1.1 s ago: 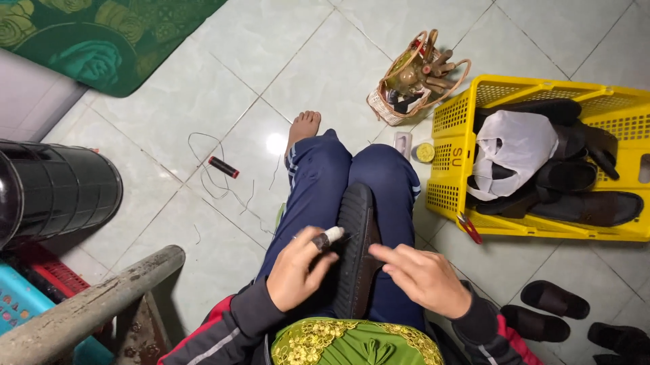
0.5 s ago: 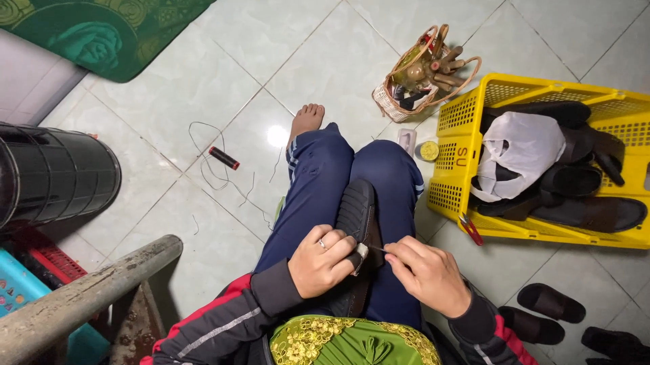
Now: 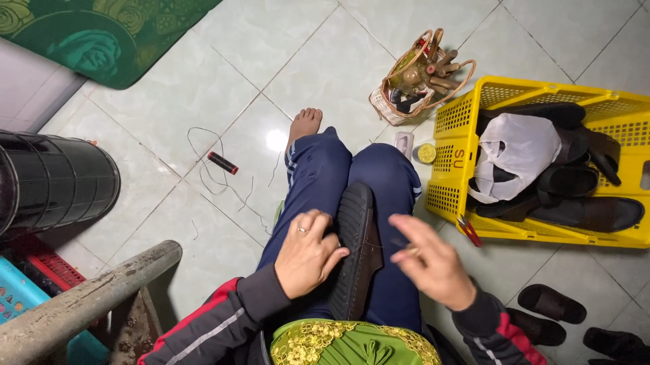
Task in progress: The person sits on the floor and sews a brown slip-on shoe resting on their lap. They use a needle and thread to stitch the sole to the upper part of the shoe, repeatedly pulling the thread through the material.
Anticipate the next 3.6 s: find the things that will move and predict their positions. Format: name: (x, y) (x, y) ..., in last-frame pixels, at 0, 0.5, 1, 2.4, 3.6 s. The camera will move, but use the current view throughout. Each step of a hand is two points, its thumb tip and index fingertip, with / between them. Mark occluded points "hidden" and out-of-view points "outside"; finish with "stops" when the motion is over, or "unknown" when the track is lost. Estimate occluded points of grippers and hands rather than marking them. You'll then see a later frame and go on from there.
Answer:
wooden-handled stitching needle (awl): (393, 254) (403, 255) (389, 237) hidden (392, 235)
dark stitching thread: (370, 246) (369, 238) (353, 218) (358, 227) (365, 225)
left hand: (348, 250)/(334, 246) (349, 153)/(371, 177) (320, 206)/(344, 168) (344, 234)/(349, 222) (375, 255)/(369, 251)
right hand: (403, 258)/(394, 222) (388, 257)/(383, 251) (399, 253)/(387, 226) (376, 241)/(376, 223) (405, 245)/(400, 231)

